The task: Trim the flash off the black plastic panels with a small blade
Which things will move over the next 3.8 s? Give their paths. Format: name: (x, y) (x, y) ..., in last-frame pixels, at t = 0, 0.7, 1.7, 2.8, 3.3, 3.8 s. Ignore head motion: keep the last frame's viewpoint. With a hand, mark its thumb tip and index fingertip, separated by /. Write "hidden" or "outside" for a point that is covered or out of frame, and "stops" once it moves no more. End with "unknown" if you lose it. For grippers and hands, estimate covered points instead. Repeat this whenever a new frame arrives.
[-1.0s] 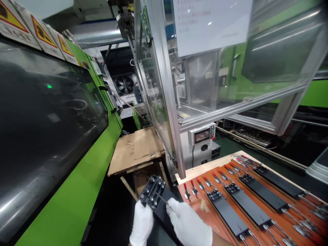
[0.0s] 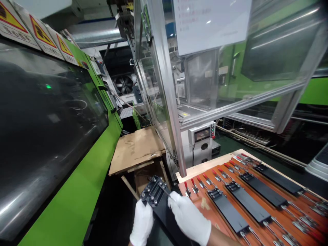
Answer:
black plastic panel: (165, 210) (163, 210) (165, 206) hidden hidden (161, 234)
small metal blade: (167, 193) (163, 206) (162, 196) hidden hidden (160, 206)

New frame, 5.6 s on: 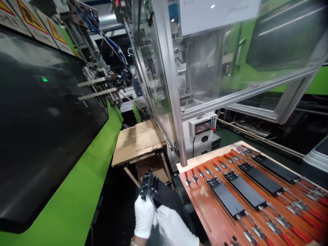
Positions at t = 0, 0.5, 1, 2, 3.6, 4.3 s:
black plastic panel: hidden (160, 197) (165, 211) (143, 181) (136, 178) (145, 186)
small metal blade: (154, 206) (174, 190) (180, 194) (172, 194) (157, 211) (165, 208)
right hand: (149, 214)/(151, 224) (174, 196)/(175, 205) (173, 207)/(173, 210) (177, 202)/(170, 207) (166, 215)/(162, 221) (182, 202)/(176, 202)

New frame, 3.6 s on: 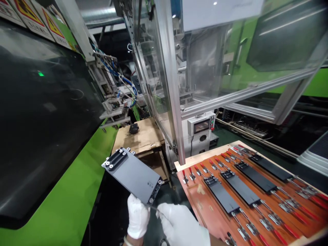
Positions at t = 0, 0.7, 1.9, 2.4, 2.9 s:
black plastic panel: (134, 176) (143, 184) (153, 180) (155, 183) (156, 182)
small metal blade: (155, 208) (163, 205) (166, 194) (164, 200) (165, 202)
left hand: (147, 190)/(151, 190) (151, 205)/(152, 198) (158, 200)/(160, 195) (159, 199)/(153, 204) (157, 196)/(150, 203)
right hand: (163, 213)/(160, 218) (180, 200)/(173, 200) (181, 196)/(174, 196) (178, 199)/(166, 200) (177, 202)/(174, 206)

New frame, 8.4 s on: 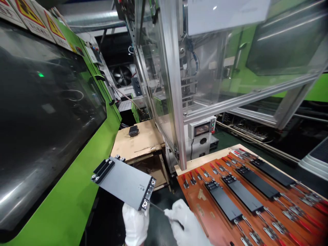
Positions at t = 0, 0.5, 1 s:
black plastic panel: (125, 183) (149, 200) (164, 188)
small metal blade: (162, 211) (173, 197) (172, 181)
left hand: (144, 194)/(144, 194) (153, 214)/(154, 204) (160, 180)/(162, 183)
right hand: (166, 218)/(169, 227) (171, 212)/(164, 191) (166, 189)/(169, 185)

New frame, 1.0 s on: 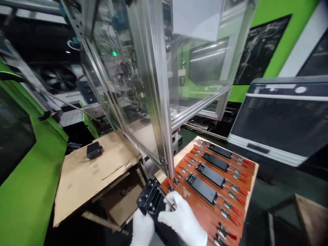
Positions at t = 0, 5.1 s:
small metal blade: (167, 200) outside

